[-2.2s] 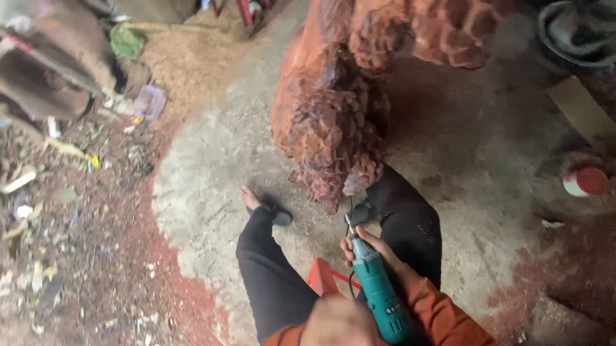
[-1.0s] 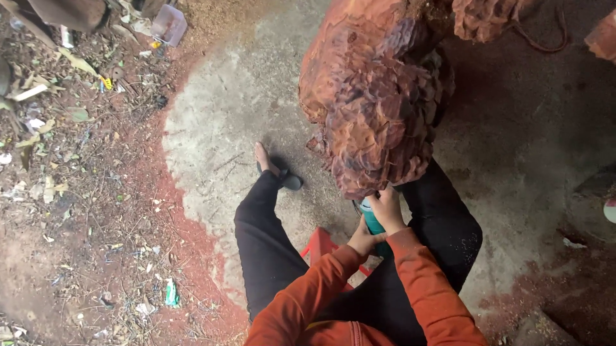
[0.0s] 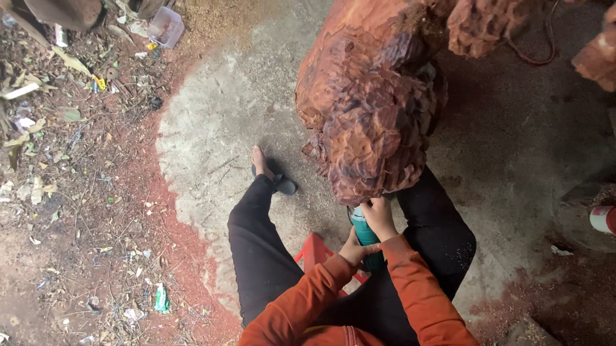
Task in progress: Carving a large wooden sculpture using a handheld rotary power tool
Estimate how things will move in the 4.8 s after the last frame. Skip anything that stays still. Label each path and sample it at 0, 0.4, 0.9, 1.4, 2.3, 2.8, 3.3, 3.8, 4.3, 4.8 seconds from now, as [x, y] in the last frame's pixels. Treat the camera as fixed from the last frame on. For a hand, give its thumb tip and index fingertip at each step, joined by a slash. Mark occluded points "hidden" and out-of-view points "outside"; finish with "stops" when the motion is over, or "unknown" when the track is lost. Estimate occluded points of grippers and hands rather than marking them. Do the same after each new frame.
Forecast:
teal rotary power tool: [365, 231] [360, 234] [339, 233] [325, 217] [326, 217] [319, 216] [317, 206] [325, 211] [333, 212] [333, 212]
left hand: [389, 246]/[371, 224] [383, 247]/[365, 228] [352, 245]/[330, 219] [334, 235]/[326, 194] [337, 232]/[326, 193] [336, 228]/[327, 193] [331, 216]/[328, 184] [340, 224]/[327, 189] [348, 222]/[329, 190] [348, 221]/[329, 189]
right hand: [366, 197]/[369, 208] [358, 199]/[357, 209] [352, 198]/[353, 203] [347, 189]/[345, 196] [344, 183]/[348, 176] [345, 188]/[351, 176] [352, 185]/[361, 172] [372, 213]/[382, 198] [375, 221]/[387, 205] [383, 220]/[398, 204]

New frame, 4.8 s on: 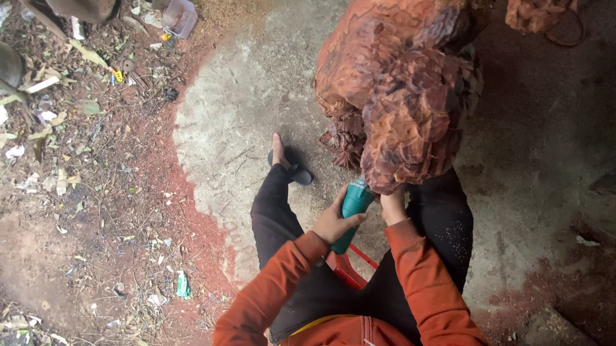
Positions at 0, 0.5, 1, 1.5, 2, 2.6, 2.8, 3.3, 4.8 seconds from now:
teal rotary power tool: [353, 208] [360, 214] [361, 208] [364, 206] [370, 218] [359, 217] [359, 218] [362, 214] [336, 210]
left hand: [370, 217]/[349, 184] [374, 226]/[352, 194] [373, 222]/[355, 188] [378, 219]/[360, 184] [388, 222]/[358, 197] [380, 224]/[350, 196] [382, 221]/[351, 195] [385, 223]/[353, 195] [342, 230]/[332, 202]
right hand: [405, 216]/[420, 199] [387, 183]/[406, 169] [373, 176]/[394, 162] [371, 179]/[385, 168] [365, 183]/[371, 179] [374, 179]/[374, 195] [374, 179]/[374, 195] [371, 172]/[372, 187] [359, 181]/[359, 188]

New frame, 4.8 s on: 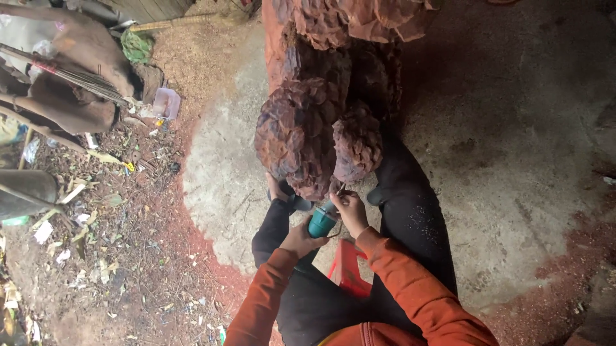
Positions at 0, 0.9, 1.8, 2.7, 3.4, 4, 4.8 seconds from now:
teal rotary power tool: [321, 224] [329, 231] [338, 230] [339, 228] [314, 228] [299, 215] [303, 218]
left hand: [331, 241]/[318, 218] [345, 240]/[323, 220] [355, 236]/[335, 220] [356, 233]/[336, 219] [322, 242]/[305, 203] [306, 222]/[298, 203] [310, 224]/[299, 211]
right hand: [331, 191]/[337, 197] [326, 198]/[335, 205] [329, 195]/[340, 203] [330, 193]/[341, 202] [328, 198]/[337, 199] [323, 194]/[321, 200] [322, 191]/[319, 196]

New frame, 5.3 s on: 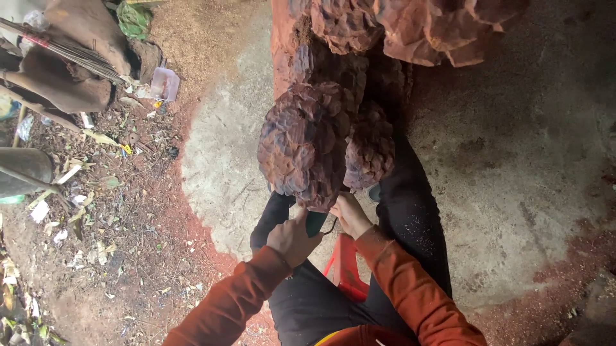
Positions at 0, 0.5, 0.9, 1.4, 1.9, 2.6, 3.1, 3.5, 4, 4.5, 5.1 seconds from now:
teal rotary power tool: [315, 221] [321, 222] [325, 222] [331, 223] [357, 233] [409, 214] [402, 212] [401, 212] [400, 214] [396, 220] [390, 226]
left hand: [322, 236]/[308, 214] [331, 239]/[311, 204] [334, 239]/[314, 205] [341, 242]/[320, 204] [371, 239]/[337, 209] [412, 200]/[389, 204] [398, 196]/[399, 196] [397, 196]/[395, 198] [401, 201]/[383, 201] [398, 208]/[378, 205] [391, 212]/[372, 208]
right hand: [325, 189]/[321, 193] [328, 191]/[325, 197] [326, 188]/[325, 198] [326, 188]/[328, 202] [347, 191]/[346, 203] [352, 193]/[369, 193] [363, 198]/[373, 191] [364, 197]/[373, 191] [358, 196]/[365, 191] [356, 200]/[362, 196] [354, 203]/[359, 200]

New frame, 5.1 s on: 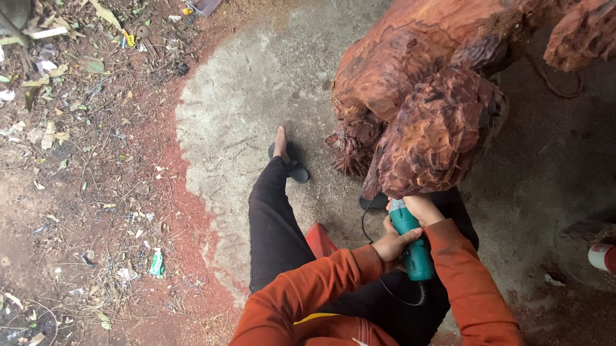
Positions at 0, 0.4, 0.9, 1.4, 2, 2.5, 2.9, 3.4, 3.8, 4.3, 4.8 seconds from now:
teal rotary power tool: [409, 236] [404, 235] [392, 235] [381, 235] [373, 233] [365, 233] [355, 233] [336, 171] [335, 152] stops
left hand: [423, 225]/[394, 214] [418, 227]/[390, 214] [408, 229]/[380, 214] [400, 231]/[374, 212] [393, 233]/[368, 211] [385, 229]/[361, 208] [374, 230]/[353, 205] [332, 192]/[360, 154] [327, 162]/[357, 149] [325, 162]/[342, 148] [330, 156]/[353, 152]
right hand: [385, 202]/[386, 202] [383, 195]/[380, 203] [383, 191]/[377, 200] [371, 194]/[373, 190] [374, 187]/[365, 196] [371, 188]/[361, 196] [362, 184]/[357, 187] [367, 167]/[363, 173] [385, 161]/[370, 146] [384, 164]/[369, 147] [381, 166]/[367, 148]

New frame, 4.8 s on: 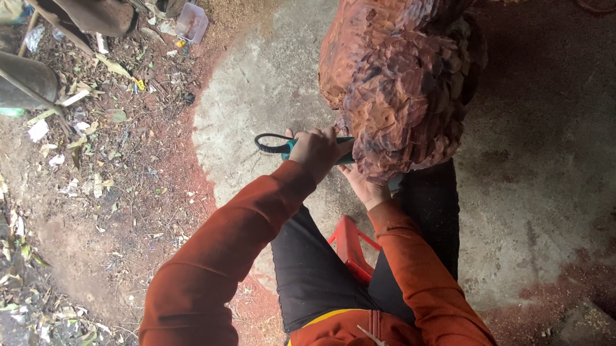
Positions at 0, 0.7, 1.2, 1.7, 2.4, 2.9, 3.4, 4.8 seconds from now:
teal rotary power tool: [327, 150] [328, 161] [327, 172] [342, 204] [372, 223] stops
left hand: [322, 156]/[345, 146] [330, 168]/[350, 144] [322, 179]/[349, 152] [339, 229]/[343, 182] [384, 241]/[362, 199] [389, 237]/[363, 196] [392, 239]/[364, 200] [394, 237]/[362, 200]
right hand: [381, 152]/[363, 137] [370, 155]/[359, 138] [363, 160]/[360, 146] [360, 172]/[355, 180] [373, 179]/[384, 195] [376, 177]/[380, 188] [372, 180]/[377, 187] [368, 179]/[372, 181]

